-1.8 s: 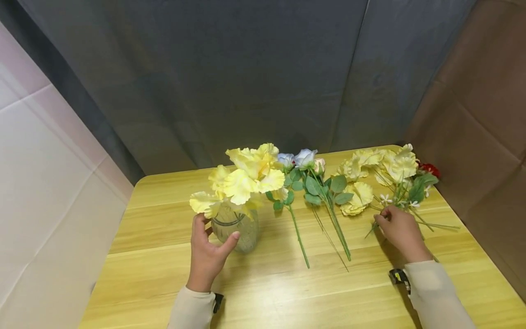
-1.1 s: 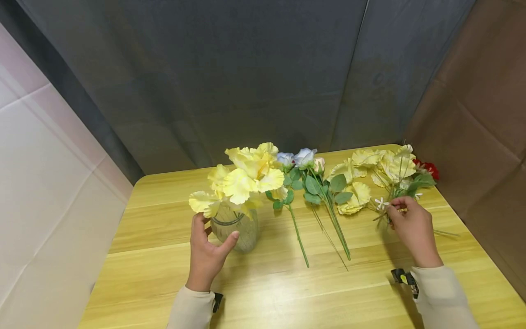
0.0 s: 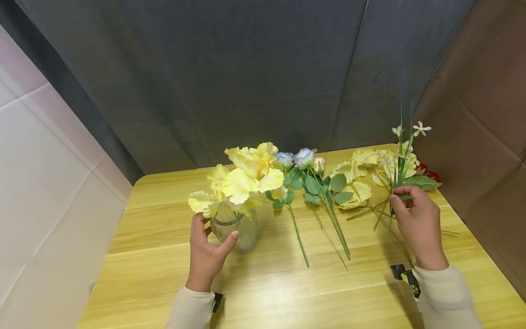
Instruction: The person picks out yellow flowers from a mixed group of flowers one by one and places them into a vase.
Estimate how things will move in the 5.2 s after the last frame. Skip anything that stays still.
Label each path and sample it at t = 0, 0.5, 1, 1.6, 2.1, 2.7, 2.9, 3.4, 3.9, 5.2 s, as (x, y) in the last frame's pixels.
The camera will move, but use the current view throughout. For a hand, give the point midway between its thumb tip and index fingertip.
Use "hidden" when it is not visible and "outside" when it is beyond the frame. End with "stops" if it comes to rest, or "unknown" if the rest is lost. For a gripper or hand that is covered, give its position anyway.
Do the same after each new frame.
white flower sprig with grassy leaves: (402, 164) (357, 165) (321, 183) (322, 188) (322, 188) (322, 188) (322, 188) (322, 188) (322, 188) hidden
red flower with green leaves: (422, 180) (422, 180) (422, 180) (422, 180) (422, 180) (419, 184) (421, 184) (416, 170) (406, 143) (327, 175)
right hand: (379, 194) (343, 195) (313, 206) (332, 205) (364, 196) (369, 200) (373, 202) (383, 197) (381, 181) (321, 203)

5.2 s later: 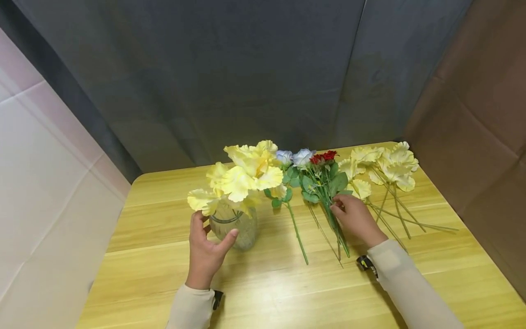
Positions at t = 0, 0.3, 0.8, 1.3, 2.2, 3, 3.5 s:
yellow flower: (396, 168) (396, 168) (396, 168) (397, 161) (390, 155) (400, 149) hidden
right hand: (320, 202) (350, 185) (378, 193) (380, 191) (377, 180) (378, 171) unknown

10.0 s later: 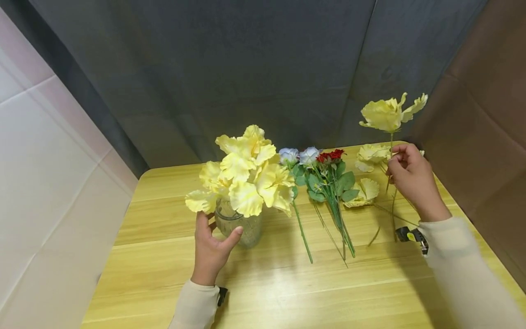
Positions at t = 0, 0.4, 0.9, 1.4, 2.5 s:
yellow flower: (390, 115) (403, 122) (407, 145) (422, 158) (384, 168)
right hand: (376, 155) (361, 160) (352, 170) (355, 173) (312, 177)

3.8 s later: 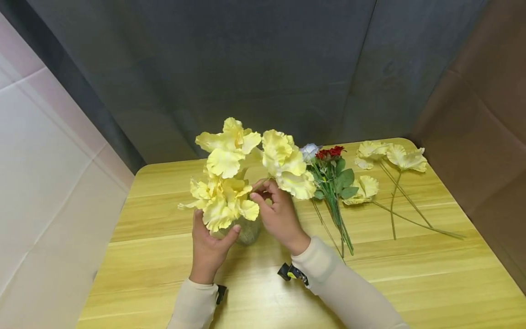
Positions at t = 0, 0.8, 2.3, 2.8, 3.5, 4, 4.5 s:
yellow flower: (407, 159) (407, 159) hidden (399, 127) (403, 104) (418, 113) (418, 139)

